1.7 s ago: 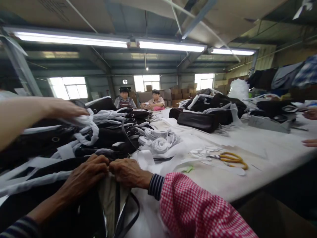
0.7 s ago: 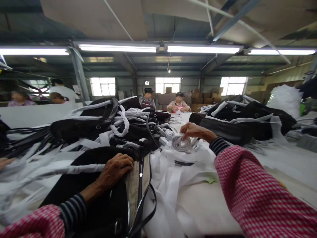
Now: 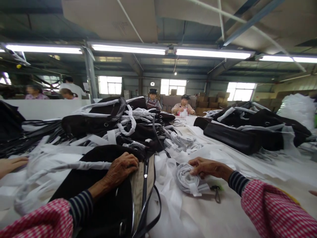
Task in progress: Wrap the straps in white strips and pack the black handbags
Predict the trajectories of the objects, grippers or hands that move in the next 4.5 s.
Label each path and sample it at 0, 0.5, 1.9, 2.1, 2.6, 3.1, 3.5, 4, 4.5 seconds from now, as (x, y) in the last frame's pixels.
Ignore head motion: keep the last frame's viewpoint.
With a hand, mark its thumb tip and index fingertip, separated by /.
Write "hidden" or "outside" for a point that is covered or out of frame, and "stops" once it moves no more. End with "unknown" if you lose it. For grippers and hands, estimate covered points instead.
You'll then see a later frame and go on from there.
black handbag with beige lining: (109, 195) (104, 193) (105, 188) (105, 187) (107, 189) (105, 194) (107, 181) (103, 182) (104, 187)
coiled white-wrapped strap with clasp: (188, 165) (188, 179) stops

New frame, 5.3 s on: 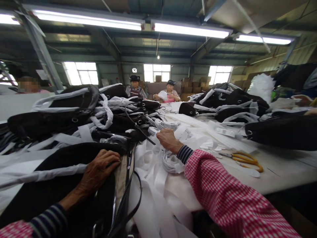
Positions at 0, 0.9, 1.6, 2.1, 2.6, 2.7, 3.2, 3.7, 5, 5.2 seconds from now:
black handbag with beige lining: (74, 188) (74, 190) (90, 181) (90, 186) (94, 193) (94, 193) (93, 194) (77, 207) (92, 213) (93, 212)
left hand: (121, 162)/(120, 163) (121, 162)/(120, 163) (117, 163)/(119, 162) (118, 163)/(118, 162) (118, 163)/(119, 161) (118, 163)/(119, 161) (119, 163)/(119, 161) (120, 160)/(119, 163) (115, 156)/(118, 158) (114, 157)/(118, 158)
right hand: (160, 137)/(159, 139) (168, 140)/(167, 141) (196, 166)/(189, 163) (197, 181)/(200, 184) (224, 190)/(227, 195) (224, 189)/(225, 193) (210, 190)/(210, 194) (200, 189)/(194, 191) (123, 161)/(124, 166) (122, 160)/(123, 163)

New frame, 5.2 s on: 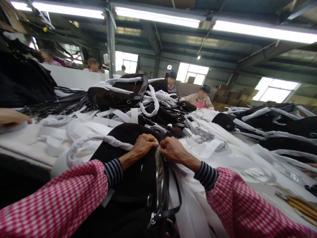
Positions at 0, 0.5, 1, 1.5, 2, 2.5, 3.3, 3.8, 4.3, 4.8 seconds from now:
black handbag with beige lining: (136, 182) (135, 182) (135, 181) (136, 181) (134, 180) (134, 181) (138, 177) (135, 177) (133, 176) (135, 164)
coiled white-wrapped strap with clasp: hidden hidden hidden hidden hidden hidden hidden (181, 164) (182, 164) (181, 171)
left hand: (157, 144)/(158, 146) (157, 144)/(158, 146) (157, 144)/(158, 146) (156, 145)/(159, 147) (151, 147)/(157, 146) (151, 147)/(155, 146) (157, 146)/(159, 147) (158, 138)/(157, 141) (161, 138)/(159, 141) (166, 141)/(160, 143)
right hand: (163, 150)/(162, 153) (163, 151)/(164, 155) (162, 152)/(165, 155) (161, 150)/(160, 151) (159, 150)/(157, 148) (157, 151)/(156, 149) (160, 148)/(161, 154) (164, 145)/(164, 147) (172, 148)/(170, 146) (164, 146)/(163, 146)

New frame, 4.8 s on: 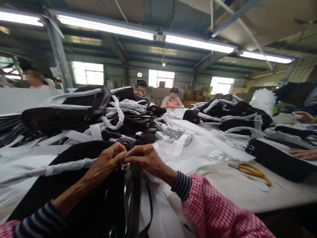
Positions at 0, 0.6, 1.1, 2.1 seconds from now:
black handbag with beige lining: (92, 195) (94, 192) (94, 205) (94, 206)
left hand: (130, 153)/(126, 157) (128, 155)/(127, 150) (127, 155)/(122, 151) (129, 156)/(124, 153)
right hand: (124, 161)/(125, 160) (129, 151)/(129, 151) (126, 154)/(126, 156) (125, 156)/(129, 158)

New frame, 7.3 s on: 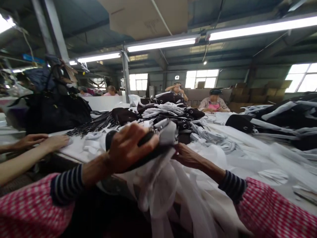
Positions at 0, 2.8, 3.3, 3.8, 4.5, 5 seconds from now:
black handbag with white-wrapped handles: (141, 151) hidden (161, 163) (162, 168) (158, 173) (153, 171)
right hand: (171, 158)/(173, 162) (182, 163)/(184, 163) (177, 145)/(181, 149) (198, 218)/(204, 224) (184, 171)/(176, 169) (173, 162)/(175, 165)

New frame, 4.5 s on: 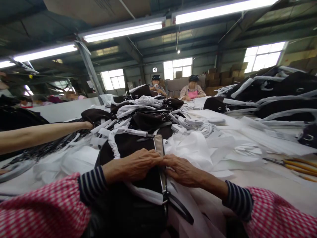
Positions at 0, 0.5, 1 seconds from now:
black handbag with white-wrapped handles: (136, 182) (128, 182) (112, 194)
left hand: (151, 165)/(162, 167) (139, 164)/(145, 171) (115, 164)/(104, 173)
right hand: (166, 170)/(157, 170) (153, 162)/(156, 165) (139, 170)/(140, 161)

